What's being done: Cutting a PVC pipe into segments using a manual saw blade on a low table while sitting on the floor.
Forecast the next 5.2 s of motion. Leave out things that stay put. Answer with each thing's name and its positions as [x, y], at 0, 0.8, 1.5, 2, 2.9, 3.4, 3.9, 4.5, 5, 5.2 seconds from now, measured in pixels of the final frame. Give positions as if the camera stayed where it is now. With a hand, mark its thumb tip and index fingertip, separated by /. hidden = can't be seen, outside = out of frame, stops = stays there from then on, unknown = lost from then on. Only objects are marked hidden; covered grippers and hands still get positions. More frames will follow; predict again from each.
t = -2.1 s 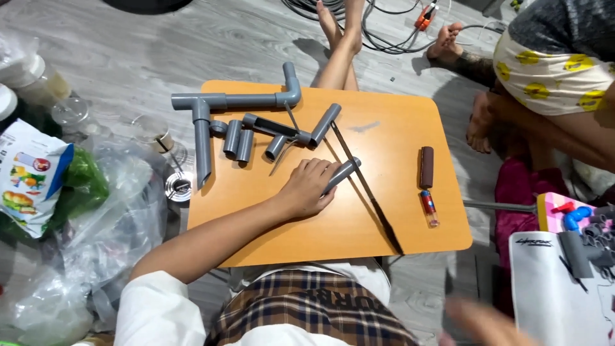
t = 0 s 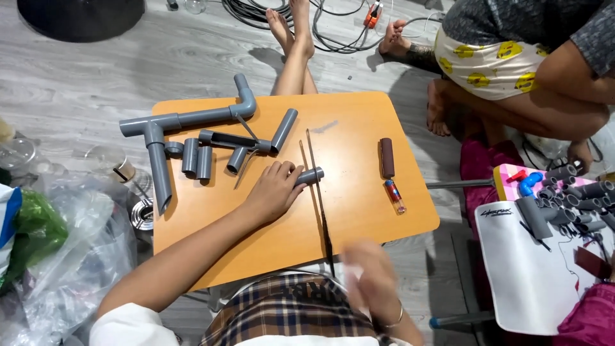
hacksaw blade with black wrapped handle: [320, 200] [322, 195] [323, 191] [324, 181] [325, 183] [325, 183] [324, 183] [326, 176] [300, 164] [300, 161]
left hand: [302, 185]/[301, 168] [305, 188]/[307, 172] [306, 187]/[305, 169] [309, 194]/[308, 176] [308, 192]/[299, 180] [306, 191]/[299, 178] [306, 191]/[298, 177] [309, 189]/[304, 169] [302, 190]/[295, 174] [300, 187]/[293, 173]
right hand: [348, 270]/[348, 259] [326, 232]/[334, 234] [326, 222]/[334, 238] [326, 211]/[336, 226] [328, 207]/[337, 227] [323, 213]/[334, 227] [323, 217]/[336, 224] [324, 216]/[330, 220] [325, 198]/[319, 201] [324, 193]/[316, 195]

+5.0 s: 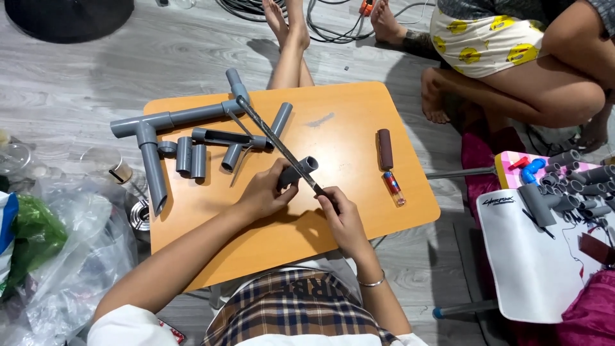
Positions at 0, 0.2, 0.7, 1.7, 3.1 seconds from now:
short gray PVC pipe: [296, 171] [293, 171] [288, 162] [278, 156] [281, 160]
left hand: [297, 188]/[291, 172] [296, 185]/[289, 171] [294, 174]/[290, 176] [284, 162]/[281, 162] [291, 165]/[285, 166]

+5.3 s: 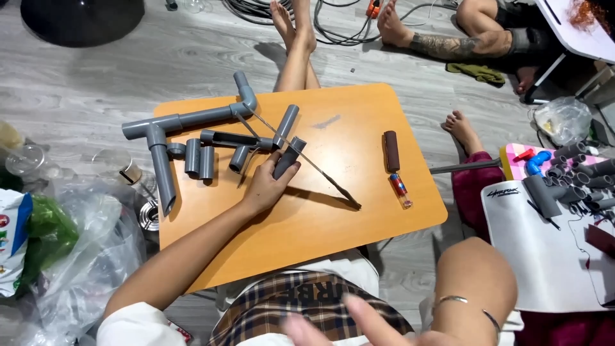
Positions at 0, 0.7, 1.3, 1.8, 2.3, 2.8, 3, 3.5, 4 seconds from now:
left hand: [299, 165]/[292, 169] [298, 170]/[291, 168] [305, 179]/[287, 175] [306, 164]/[289, 177] [304, 163]/[288, 179] [301, 163]/[292, 177] [300, 163]/[291, 177] stops
right hand: outside [330, 193]/[327, 184] [324, 188]/[323, 184] stops

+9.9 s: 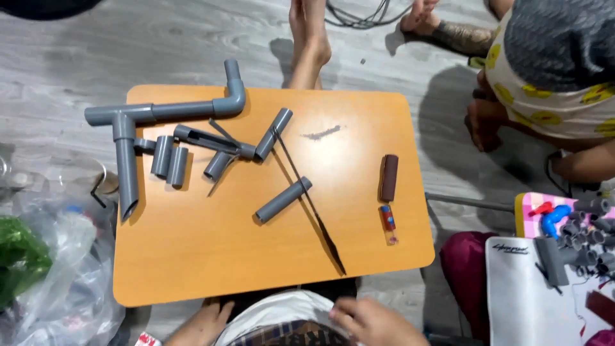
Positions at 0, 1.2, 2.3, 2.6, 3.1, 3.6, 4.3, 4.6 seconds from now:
short gray PVC pipe: [283, 200] [321, 177] [315, 162] [320, 166] [319, 168] [312, 172] [322, 178] [322, 178]
hacksaw blade with black wrapped handle: [308, 199] [338, 175] [346, 196] stops
red and blue lighter: [388, 224] [388, 224] [388, 224] [388, 224] [419, 191] [412, 178] [430, 165] [417, 160]
right hand: [337, 314]/[334, 311] [336, 211]/[343, 226] [405, 241]/[385, 255] [412, 232]/[395, 247] [428, 192]/[400, 198] [414, 183]/[390, 190] [412, 180]/[413, 173] [406, 174]/[397, 173]

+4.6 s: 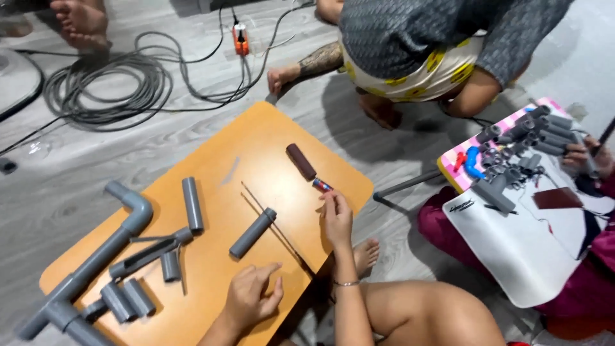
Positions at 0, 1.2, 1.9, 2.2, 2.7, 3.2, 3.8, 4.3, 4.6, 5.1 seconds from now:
short gray PVC pipe: [253, 234] [253, 234] [253, 234] [253, 234] [277, 247] [254, 252] [254, 255] [274, 260] [269, 257] [269, 257]
hacksaw blade with black wrapped handle: [282, 234] [282, 234] [282, 234] [282, 234] [282, 234] [280, 252] [302, 273] [290, 251] [303, 262] [302, 261]
red and blue lighter: [325, 187] [347, 180] [348, 222] stops
left hand: [277, 277]/[277, 263] [259, 340]/[270, 309] outside/[276, 331] outside/[268, 335] [287, 248]/[278, 239] [260, 254]/[250, 242] [261, 258]/[251, 245] [280, 267]/[270, 254] [272, 263]/[261, 250] [274, 263]/[263, 252]
right hand: [328, 196]/[321, 198] [351, 162]/[353, 153] [378, 185]/[377, 186] [373, 201]/[380, 191] [325, 302]/[352, 284] [313, 289]/[325, 285] [344, 319]/[345, 303] [324, 297]/[333, 286] [337, 311]/[346, 304] [340, 306]/[347, 297]

